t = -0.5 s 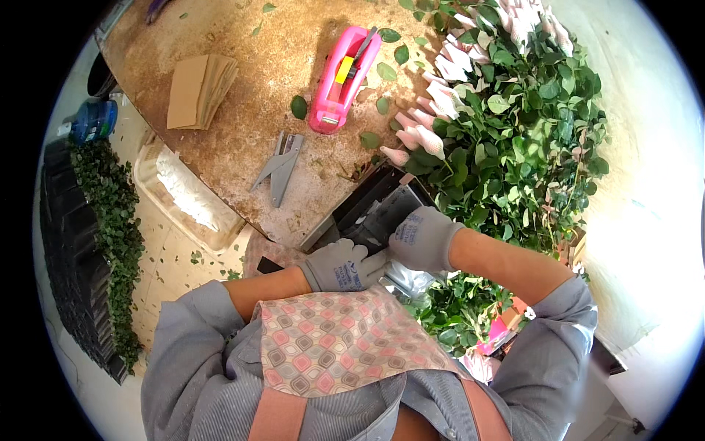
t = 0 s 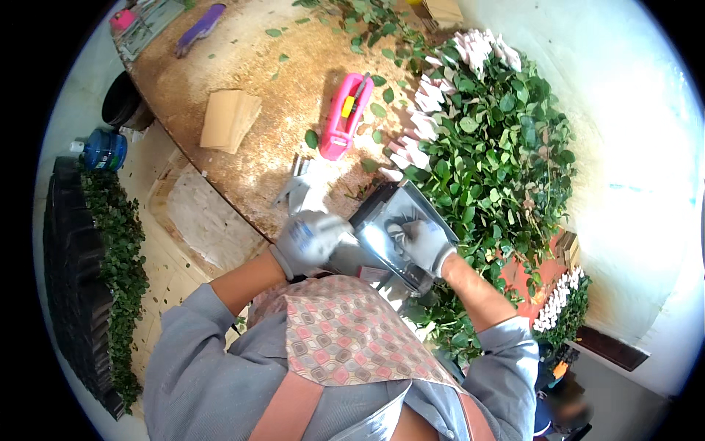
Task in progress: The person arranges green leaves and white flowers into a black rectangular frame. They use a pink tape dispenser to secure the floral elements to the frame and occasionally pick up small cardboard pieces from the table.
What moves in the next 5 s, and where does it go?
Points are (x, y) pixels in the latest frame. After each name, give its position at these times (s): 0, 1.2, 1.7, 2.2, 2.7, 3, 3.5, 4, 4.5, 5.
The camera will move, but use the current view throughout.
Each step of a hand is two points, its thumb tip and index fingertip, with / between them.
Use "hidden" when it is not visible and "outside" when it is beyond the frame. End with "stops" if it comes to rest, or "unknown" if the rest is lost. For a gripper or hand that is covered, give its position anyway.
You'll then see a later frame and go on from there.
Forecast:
gray metal stapler: (295, 182) (338, 192) (361, 202) (364, 170) (393, 171) (383, 177) (328, 224) (333, 229) (341, 231) (325, 216)
black plastic bouquet wrapper: (397, 229) (406, 231) (409, 234) (402, 237) (406, 235) (406, 236) (405, 237) (408, 231) (409, 234) (413, 237)
left hand: (338, 238)/(348, 228) (310, 204)/(336, 194) (339, 207)/(347, 191) (344, 155)/(358, 146) (382, 167)/(384, 164) (384, 168)/(388, 165) (331, 210)/(335, 206) (335, 211)/(342, 205) (335, 212)/(341, 209) (308, 203)/(325, 196)
right hand: (389, 230)/(402, 246) (385, 217)/(387, 225) (396, 224)/(395, 227) (401, 233)/(398, 242) (401, 235)/(398, 240) (400, 237)/(400, 238) (400, 237)/(399, 241) (402, 232)/(400, 240) (398, 227)/(398, 232) (391, 230)/(412, 220)

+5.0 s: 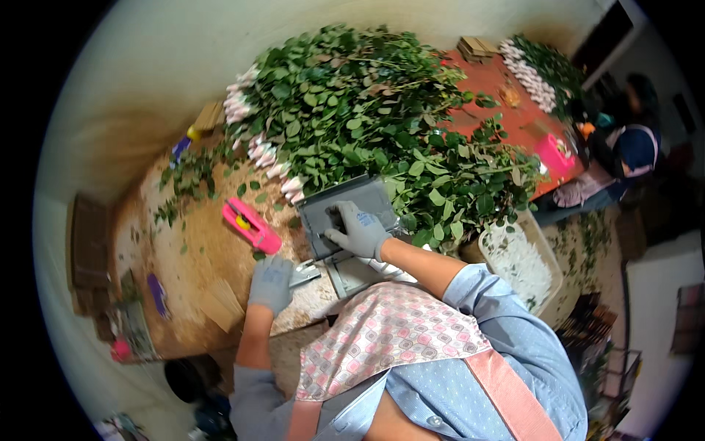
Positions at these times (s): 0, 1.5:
gray metal stapler: (301, 276) (410, 205)
left hand: (289, 283)/(289, 268) (357, 249)/(364, 226)
right hand: (330, 232)/(335, 210) (435, 216)/(418, 207)

